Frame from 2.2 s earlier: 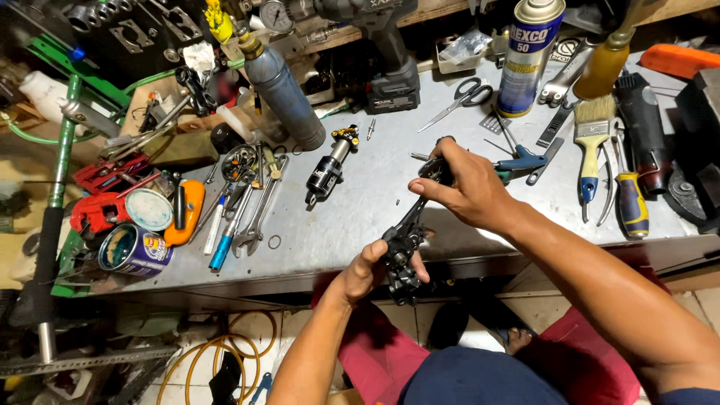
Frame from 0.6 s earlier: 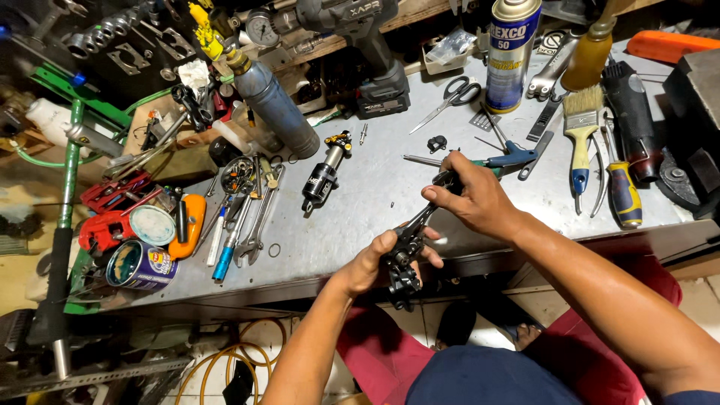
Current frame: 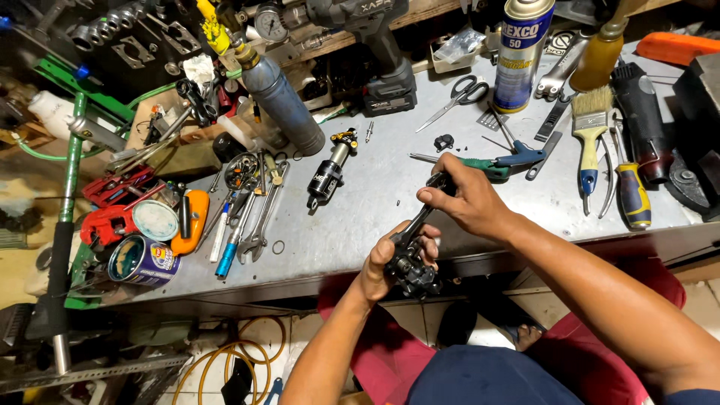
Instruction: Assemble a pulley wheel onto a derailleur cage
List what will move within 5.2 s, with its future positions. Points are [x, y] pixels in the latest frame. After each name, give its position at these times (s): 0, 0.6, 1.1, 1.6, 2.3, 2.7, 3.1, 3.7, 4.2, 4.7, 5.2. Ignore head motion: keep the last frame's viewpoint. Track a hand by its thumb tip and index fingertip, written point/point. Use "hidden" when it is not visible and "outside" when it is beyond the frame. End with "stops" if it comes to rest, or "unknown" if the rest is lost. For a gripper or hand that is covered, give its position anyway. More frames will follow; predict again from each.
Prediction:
black rear derailleur with cage: [412, 247] [350, 211] [359, 212] [364, 204] [374, 200] stops
left hand: [391, 243]/[437, 230] [330, 208]/[366, 192] [334, 208]/[372, 192] [349, 211]/[374, 184] [379, 221]/[378, 181] [383, 218]/[378, 180] [381, 220]/[380, 191] [380, 213]/[375, 185] [381, 220]/[376, 189] stops
right hand: [421, 192]/[438, 180] [414, 197]/[410, 190] [401, 205]/[401, 197] [389, 194]/[392, 190] [386, 209]/[384, 201] [382, 208]/[375, 198] [383, 209]/[369, 184] [385, 206]/[369, 167] [385, 201]/[371, 162] [390, 207]/[372, 164] [386, 207]/[370, 161]

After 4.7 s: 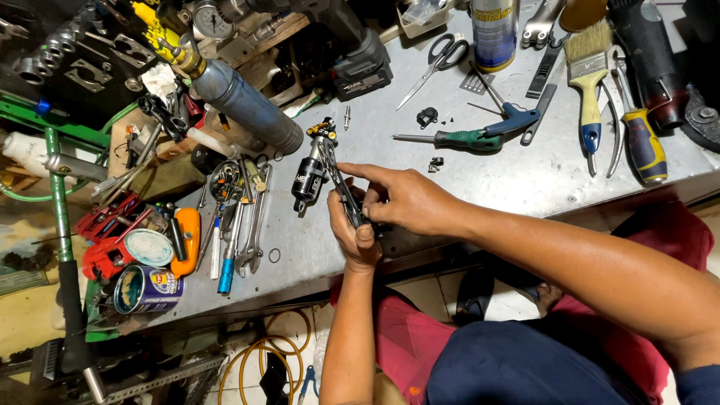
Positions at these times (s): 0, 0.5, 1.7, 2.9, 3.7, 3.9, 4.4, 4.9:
right hand: [369, 208]/[342, 164] [365, 209]/[337, 163] [364, 211]/[342, 168] [369, 216]/[349, 176] [365, 213]/[352, 189] [368, 212]/[353, 190] [376, 219]/[356, 189] [388, 170]/[371, 154]

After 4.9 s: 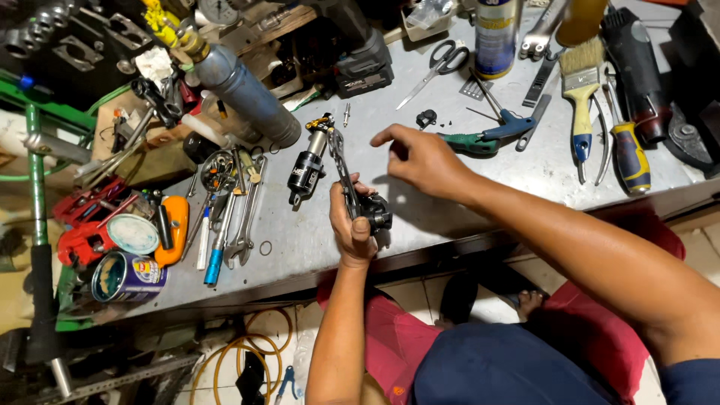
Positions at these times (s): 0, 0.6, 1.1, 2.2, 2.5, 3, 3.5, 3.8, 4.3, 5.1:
black rear derailleur with cage: [358, 198] [337, 200] [347, 211] [354, 219] [357, 215] [360, 216] [355, 223] stops
left hand: [366, 222]/[360, 181] [302, 206]/[347, 177] [309, 211]/[357, 189] [315, 221]/[364, 197] [320, 221]/[367, 194] [327, 222]/[371, 195] [351, 252]/[359, 200] [372, 257]/[359, 203] [379, 258]/[358, 207] [380, 260]/[359, 207]
right hand: [391, 167]/[375, 151] [385, 181]/[376, 178] [405, 179]/[381, 164] [516, 272]/[512, 258] [400, 169]/[402, 166] [398, 176]/[392, 168] [372, 220]/[377, 219] [372, 233]/[377, 228] [379, 236]/[381, 231] [377, 235]/[385, 237]

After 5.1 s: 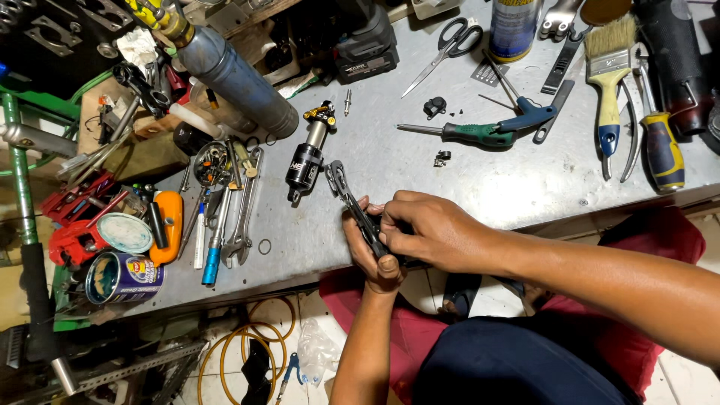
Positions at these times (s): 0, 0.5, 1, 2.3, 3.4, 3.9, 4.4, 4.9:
black rear derailleur with cage: [366, 223] [365, 223] [365, 221] [376, 236] [378, 259] [380, 253] [373, 256] [371, 225]
tiny metal screw: hidden hidden hidden hidden hidden [407, 277] [402, 264] [396, 252]
left hand: [389, 261]/[364, 202] [390, 262]/[364, 200] [389, 259]/[365, 199] [421, 293]/[370, 214] [418, 316]/[374, 242] [429, 319]/[374, 232] [423, 308]/[369, 238] [422, 283]/[374, 208]
right hand: [385, 236]/[394, 237] [381, 229]/[395, 237] [382, 223]/[397, 235] [403, 261]/[402, 258] [407, 284]/[408, 283] [413, 278]/[405, 276] [403, 282]/[408, 279] [399, 259]/[406, 253]

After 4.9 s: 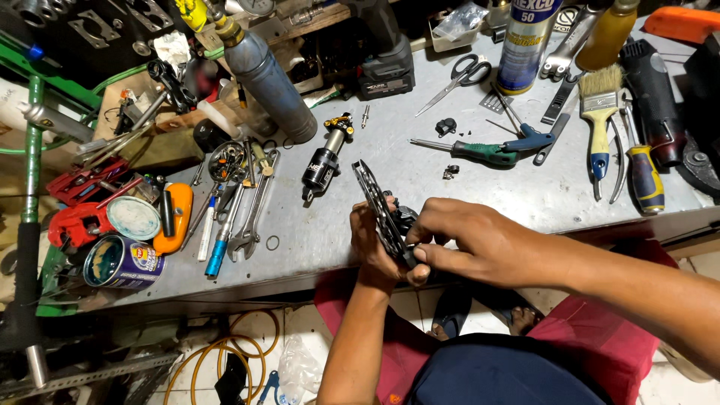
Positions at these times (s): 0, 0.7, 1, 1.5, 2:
black rear derailleur with cage: [387, 220] [412, 105] [407, 120] [399, 129] [397, 127]
left hand: [432, 277]/[390, 207] [440, 170]/[404, 101] [398, 120]/[414, 106] [358, 112]/[386, 96] [354, 108]/[390, 109]
right hand: [416, 247]/[421, 244] [427, 135]/[431, 140] [408, 107]/[422, 119] [375, 97]/[389, 107] [379, 99]/[395, 118]

